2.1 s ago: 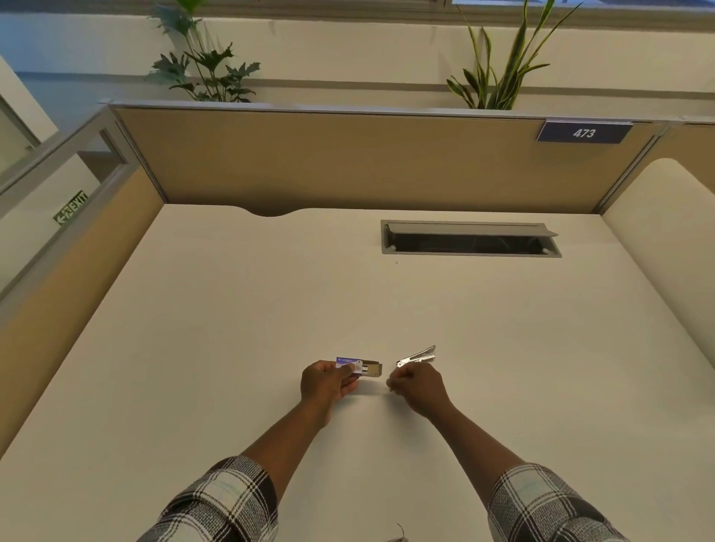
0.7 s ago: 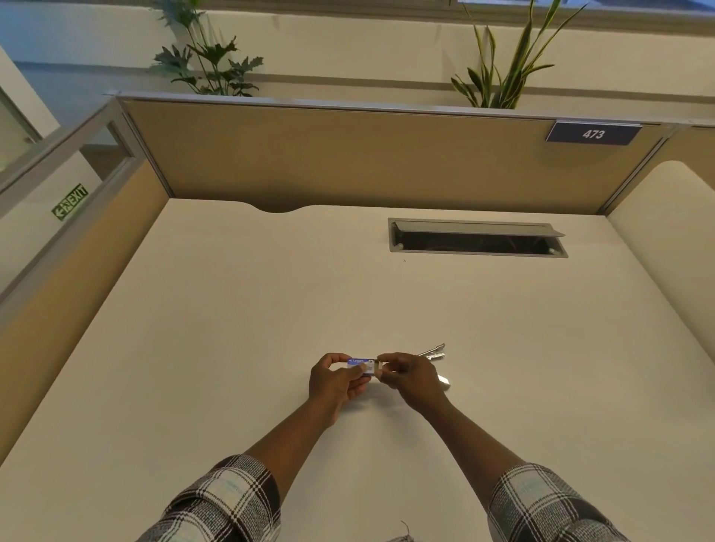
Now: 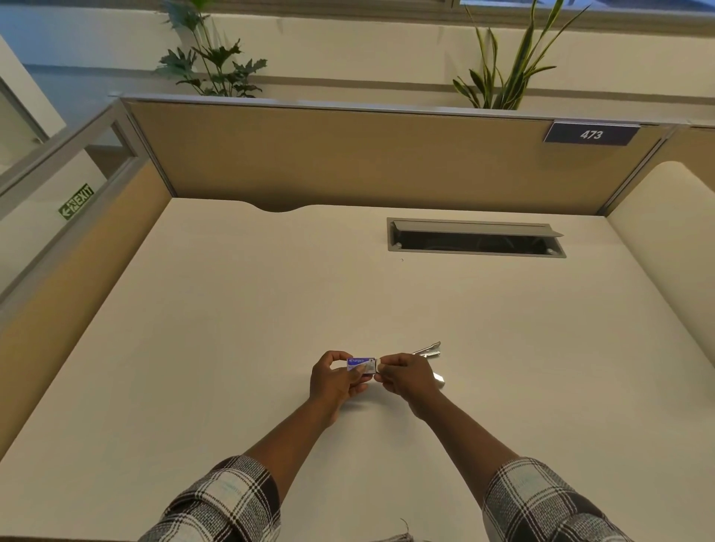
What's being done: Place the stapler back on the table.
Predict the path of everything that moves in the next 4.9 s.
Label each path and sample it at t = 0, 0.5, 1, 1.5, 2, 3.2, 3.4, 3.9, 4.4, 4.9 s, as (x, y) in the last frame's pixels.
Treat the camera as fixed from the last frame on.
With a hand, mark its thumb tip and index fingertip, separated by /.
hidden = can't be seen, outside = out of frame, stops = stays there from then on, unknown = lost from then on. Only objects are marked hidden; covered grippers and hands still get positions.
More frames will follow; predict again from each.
small metal stapler: (429, 358) (429, 358) (421, 356) (422, 348) (402, 343) (397, 364) (396, 362) (390, 361) (382, 360) (366, 367)
left hand: (364, 367)/(352, 359) (370, 367)/(352, 367) (358, 369)/(344, 363) (410, 351)/(401, 345) (399, 336)/(402, 343) (392, 345)/(406, 340) (390, 349)/(408, 338) (387, 347)/(404, 343) (381, 335)/(391, 343) (372, 355)/(381, 356)
right hand: (380, 369)/(379, 366) (387, 373)/(380, 366) (432, 375)/(433, 375) (435, 376)/(432, 377) (414, 384)/(420, 381) (409, 319)/(404, 320) (406, 322)/(403, 327) (396, 337)/(396, 339) (389, 354)/(381, 350) (402, 383)/(398, 372)

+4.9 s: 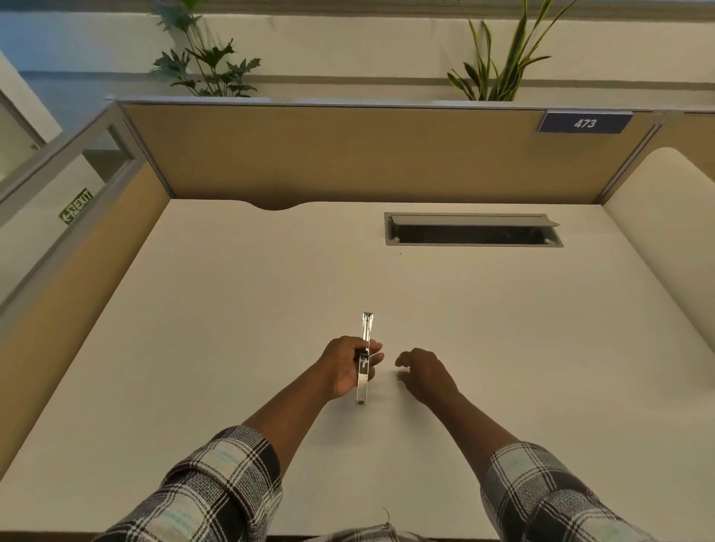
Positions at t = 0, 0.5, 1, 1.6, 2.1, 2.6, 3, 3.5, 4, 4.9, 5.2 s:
small metal stapler: (364, 358) (364, 364) (367, 374) (377, 376) (382, 377) (390, 378) (391, 380) (393, 378) (387, 383) (402, 350) (398, 346)
short strip of staples: (404, 370) (398, 356) (381, 339) (383, 338) (390, 338) hidden hidden hidden hidden hidden hidden
left hand: (371, 348)/(380, 348) (365, 351)/(377, 347) (368, 360)/(379, 359) (379, 362)/(389, 363) (386, 362)/(396, 362) (393, 361)/(405, 363) (396, 360)/(411, 362) (398, 357)/(411, 362) (390, 353)/(402, 355) (403, 361)/(407, 355) (403, 364)/(397, 360)
right hand: (402, 374)/(398, 364) (402, 359)/(396, 356) (384, 337)/(382, 335) (389, 340)/(382, 343) (390, 346)/(391, 336) (398, 348)/(400, 334) (402, 333)/(404, 334) (404, 337)/(400, 332) (409, 343)/(395, 331) (403, 353)/(402, 340) (407, 352)/(404, 355)

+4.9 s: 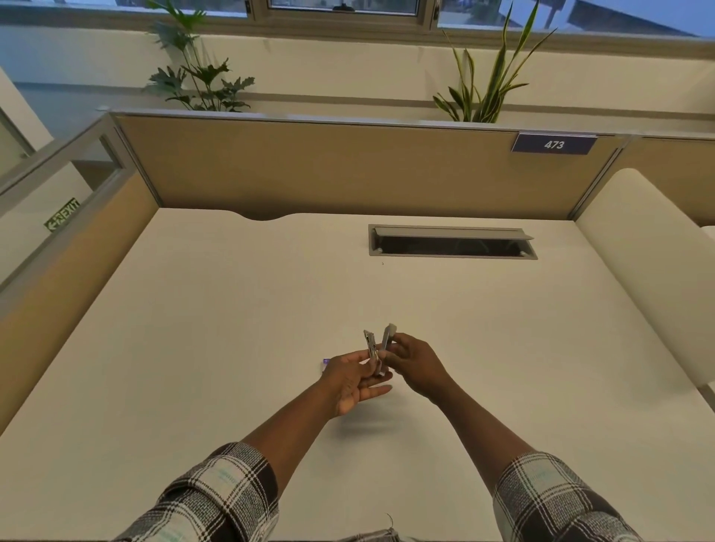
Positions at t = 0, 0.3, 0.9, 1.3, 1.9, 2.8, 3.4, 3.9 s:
small metal stapler: (379, 353) (375, 349) (379, 353) (388, 347) (391, 340) (389, 329) (396, 336) (391, 338)
left hand: (379, 363)/(384, 358) (379, 366)/(375, 363) (383, 369)/(379, 364) (378, 367)/(375, 325) (387, 356)/(380, 336) (380, 341)/(386, 315) (392, 340)/(387, 323) (391, 344)/(393, 335)
right hand: (379, 355)/(379, 343) (383, 355)/(381, 358) (375, 370)/(379, 351) (388, 363)/(389, 341) (401, 350)/(396, 338) (394, 340)/(395, 327) (402, 337)/(392, 338) (396, 339)/(392, 344)

